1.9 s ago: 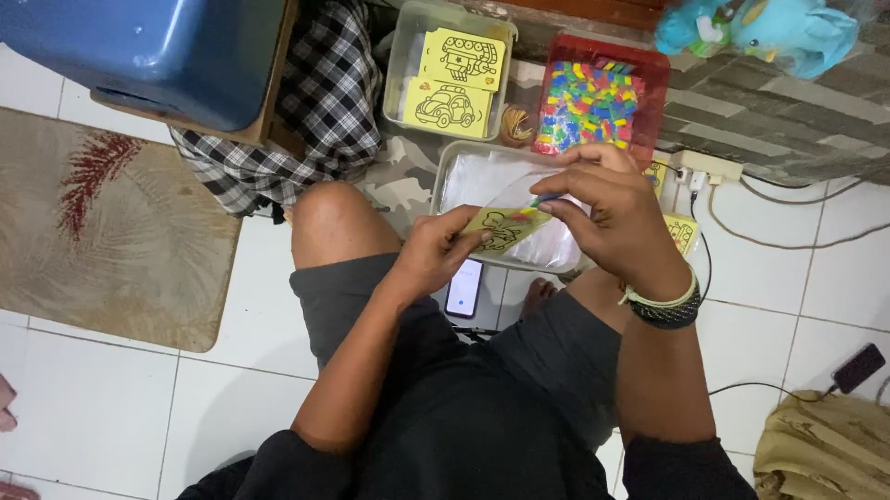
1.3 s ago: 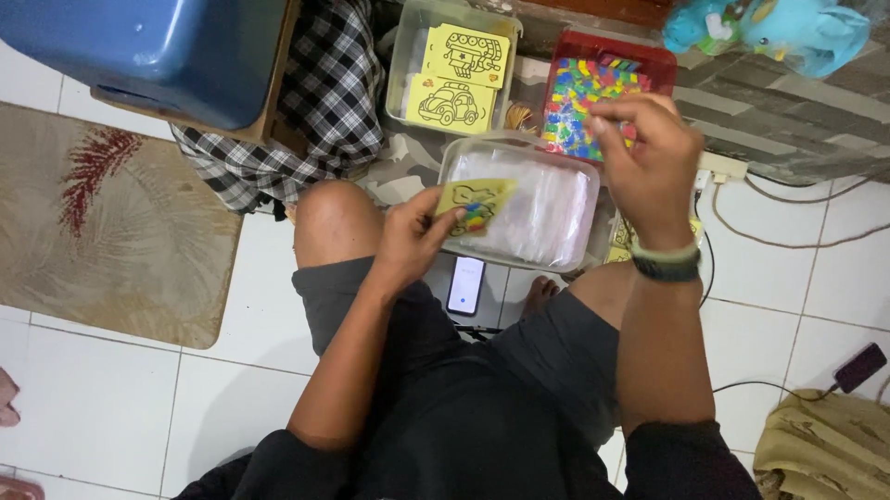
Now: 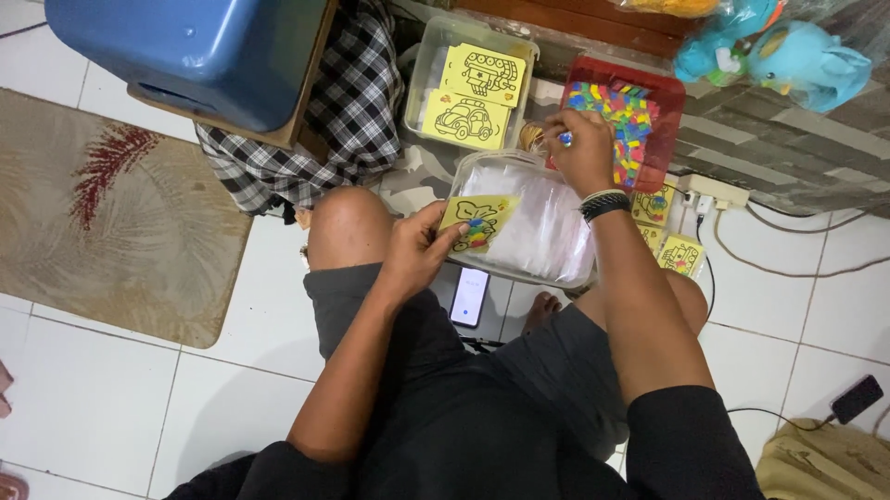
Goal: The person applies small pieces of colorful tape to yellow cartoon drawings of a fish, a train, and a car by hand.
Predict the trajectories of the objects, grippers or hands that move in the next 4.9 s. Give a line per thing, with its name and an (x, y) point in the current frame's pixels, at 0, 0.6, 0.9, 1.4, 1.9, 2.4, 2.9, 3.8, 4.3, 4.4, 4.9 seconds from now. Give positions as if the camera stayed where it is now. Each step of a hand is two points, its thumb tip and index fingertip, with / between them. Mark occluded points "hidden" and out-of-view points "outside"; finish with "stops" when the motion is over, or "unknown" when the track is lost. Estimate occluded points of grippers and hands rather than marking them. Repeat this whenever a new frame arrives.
yellow fish drawing card: (478, 222) (479, 223) (479, 222) (489, 223) (524, 239) (520, 236) (517, 232) (556, 199) (561, 201) (560, 202) (569, 211)
clear plastic sleeve: (483, 212) (483, 213) (483, 212) (493, 213) (532, 226) (527, 227) (524, 220) (564, 178) (571, 180) (570, 181) (581, 187)
strip of colorful packets: (477, 232) (477, 230) (478, 230) (487, 232) (519, 245) (518, 246) (515, 242) hidden hidden hidden (552, 230)
wooden toothpick: hidden (549, 131) (548, 132) (619, 111) (592, 211) (554, 212) hidden hidden hidden hidden hidden
left hand: (466, 229)/(467, 212) (464, 229)/(466, 211) (465, 229)/(467, 212) (474, 229)/(476, 214) (506, 245)/(510, 232) (502, 242)/(512, 224) (502, 238)/(508, 218) (535, 212)/(548, 172) (548, 175)/(554, 161) (553, 182)/(559, 168) (548, 167)/(559, 143)
right hand: (547, 145)/(545, 124) (557, 130)/(557, 115) (557, 129)/(557, 114) (652, 111)/(683, 87) (603, 191)/(628, 163) (549, 208)/(558, 179) (601, 188)/(611, 163) (601, 192)/(612, 186) (604, 180)/(635, 127) (597, 182)/(599, 172) (625, 181)/(613, 198)

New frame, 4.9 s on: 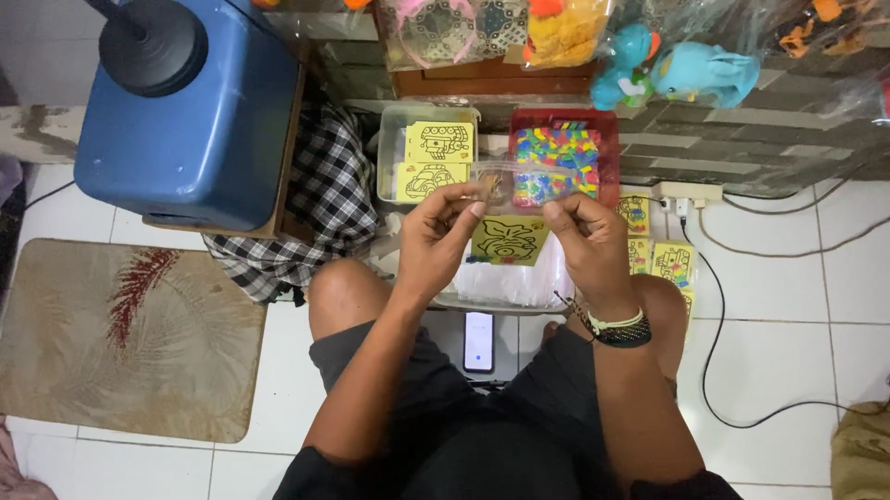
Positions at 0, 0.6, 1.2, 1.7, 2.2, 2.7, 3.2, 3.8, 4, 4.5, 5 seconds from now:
yellow fish drawing card: (508, 240) (508, 248) (494, 262) (503, 265) (503, 268) (507, 258) (576, 231) (751, 277) (738, 297) (657, 238) (634, 217)
clear plastic sleeve: (512, 218) (511, 230) (497, 258) (503, 265) (503, 268) (507, 258) (576, 231) (751, 277) (738, 297) (657, 238) (634, 217)
strip of colorful packets: (498, 260) (500, 265) hidden hidden (490, 292) (497, 288) (553, 258) (720, 284) (718, 305) (650, 254) (632, 234)
left hand: (480, 208)/(483, 187) (489, 234)/(494, 218) (475, 250)/(477, 235) (481, 251)/(481, 247) (476, 254)/(473, 254) (479, 242)/(476, 246) (500, 259)/(501, 225) (485, 282)/(496, 253) (492, 281)/(499, 249) (503, 277)/(506, 250) (513, 271)/(510, 243)
right hand: (546, 206)/(542, 221) (549, 214)/(541, 216) (527, 251)/(528, 243) (529, 250)/(533, 248) (533, 254)/(538, 241) (540, 250)/(544, 248) (612, 228)/(616, 231) (780, 290)/(786, 290) (763, 309)/(768, 305) (678, 236)/(682, 234) (659, 217)/(658, 216)

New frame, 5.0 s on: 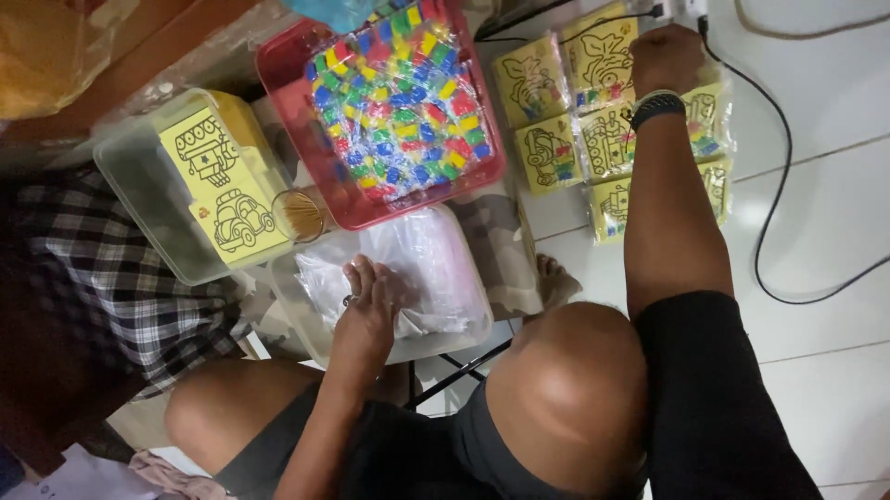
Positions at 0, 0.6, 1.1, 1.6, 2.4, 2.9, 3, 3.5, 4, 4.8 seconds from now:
yellow fish drawing card: (601, 56) (589, 108) stops
clear plastic sleeve: (601, 56) (589, 108) stops
strip of colorful packets: (601, 94) (581, 99) hidden hidden hidden hidden hidden hidden hidden hidden
clear plastic sleeve: hidden hidden (389, 284) (335, 384) (373, 327) (311, 414) (310, 422) (288, 475) outside (287, 472)
left hand: (398, 306)/(380, 268) (392, 309)/(377, 274) (379, 305)/(381, 290) (318, 371)/(326, 360) (321, 357)/(320, 353) (284, 445)/(274, 458) (294, 450)/(282, 454) (261, 495)/(255, 461) outside/(268, 494) outside/(267, 463)
right hand: (642, 46)/(639, 46) (633, 73)/(636, 54) (709, 301)/(707, 288) (357, 416)/(348, 387) (422, 282)/(423, 274) (343, 392)/(348, 340) (339, 411)/(337, 388) (317, 481)/(309, 440) outside/(285, 499) (306, 475)/outside

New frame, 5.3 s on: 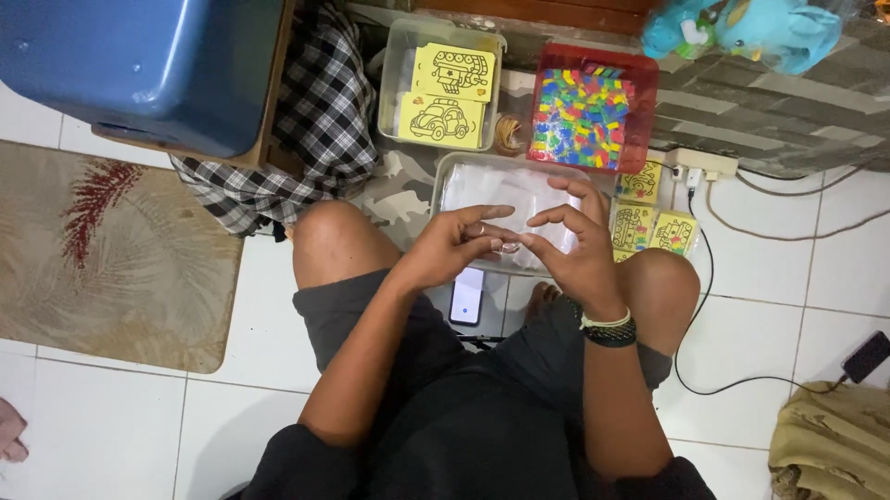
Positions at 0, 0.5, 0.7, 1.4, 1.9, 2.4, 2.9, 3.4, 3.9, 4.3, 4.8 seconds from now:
clear plastic sleeve: (517, 219) (496, 221) (475, 223) (443, 220) (445, 202) (498, 232) (510, 244) (507, 250) (512, 249) (518, 238) (517, 238)
yellow tank drawing card: (455, 71) (455, 71) (455, 71) (437, 67) (504, 140) (616, 166) (576, 171) (548, 196) (537, 223) (535, 227) (518, 246)
left hand: (496, 244)/(511, 208) (474, 242)/(486, 216) (460, 238)/(470, 212) (434, 233)/(439, 208) (439, 221)/(442, 193) (483, 252)/(493, 224) (491, 267)/(506, 236) (494, 266)/(502, 255) (493, 261)/(503, 233) (506, 247)/(514, 220) (506, 250)/(518, 223)
right hand: (518, 233)/(529, 223) (520, 167)/(519, 159) (475, 122)/(473, 105) (462, 80)/(456, 78) (557, 144)/(541, 144) (605, 214)/(692, 139) (566, 211)/(647, 142) (561, 223)/(598, 157) (557, 208)/(567, 175) (555, 200)/(561, 184) (552, 214)/(552, 211)

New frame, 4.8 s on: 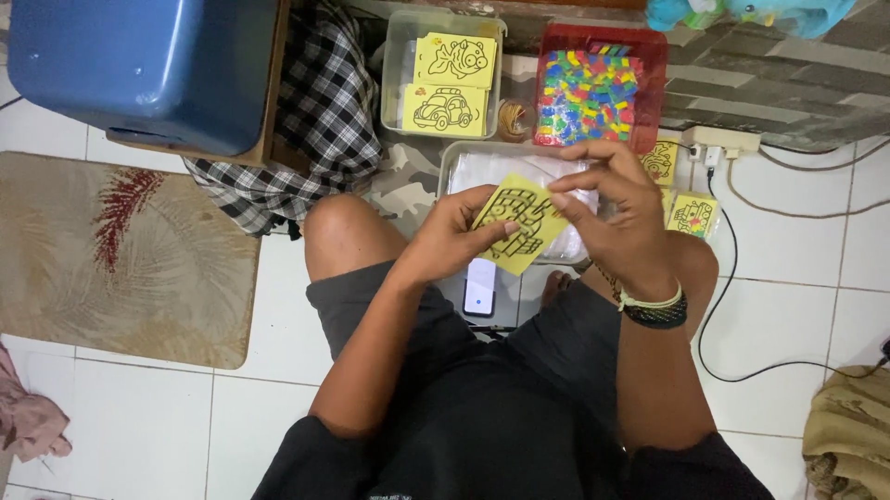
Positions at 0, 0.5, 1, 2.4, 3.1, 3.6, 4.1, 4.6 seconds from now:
clear plastic sleeve: (520, 219) (501, 238) (488, 222) (485, 223) (506, 212) (509, 214) (509, 211) (496, 214)
yellow tank drawing card: (517, 222) (499, 244) (485, 230) (481, 233) (500, 223) (504, 224) (504, 224) (495, 221)
strip of colorful packets: hidden hidden hidden (607, 110) (572, 162) (529, 196) (508, 229) (496, 234)
left hand: (510, 232)/(521, 205) (507, 232)/(517, 203) (474, 225)/(479, 216) (471, 229)/(476, 215) (486, 224)/(491, 202) stops
right hand: (553, 192)/(553, 189) (527, 225)/(531, 225) (605, 120)/(605, 119) (627, 104)/(631, 88) (590, 158)/(600, 154) (539, 187)/(542, 181) (536, 189)/(533, 176) (528, 201)/(531, 199)

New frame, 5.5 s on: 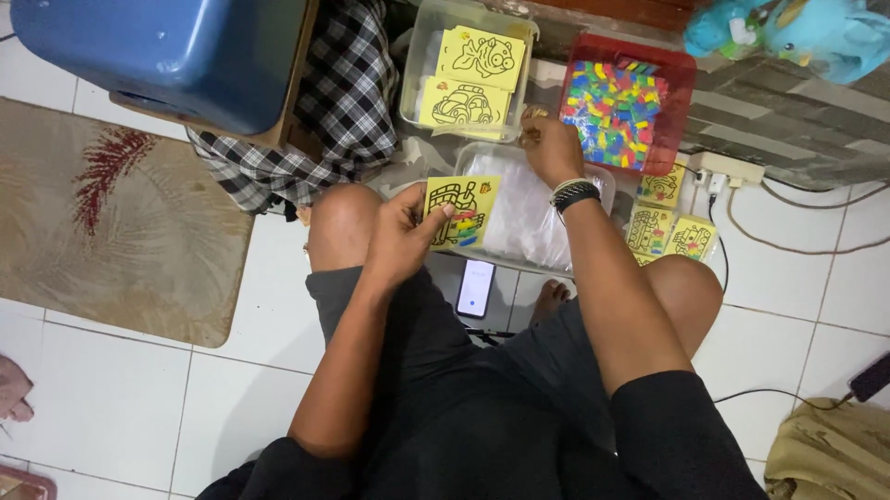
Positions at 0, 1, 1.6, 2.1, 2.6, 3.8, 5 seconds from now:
clear plastic sleeve: (463, 199) (468, 201) (509, 205) (529, 221) (530, 229) (539, 222) (547, 229)
yellow tank drawing card: (460, 211) (465, 214) (504, 216) (524, 232) (526, 236) (537, 225) (546, 232)
strip of colorful packets: (467, 228) (471, 229) (502, 232) (517, 246) (528, 253) (532, 235) (545, 240)
wooden toothpick: hidden (541, 123) (599, 148) (565, 206) hidden hidden hidden
left hand: (449, 212)/(449, 201) (454, 214)/(452, 203) (491, 218)/(492, 203) (506, 234)/(513, 212) (515, 232)/(522, 212) (528, 213)/(535, 201) (528, 221)/(545, 205)
right hand: (528, 144)/(523, 129) (548, 116)/(547, 114) (633, 132)/(637, 142) (568, 191)/(571, 187) (535, 203)/(544, 197) (580, 208)/(656, 138) (596, 206)/(583, 211)

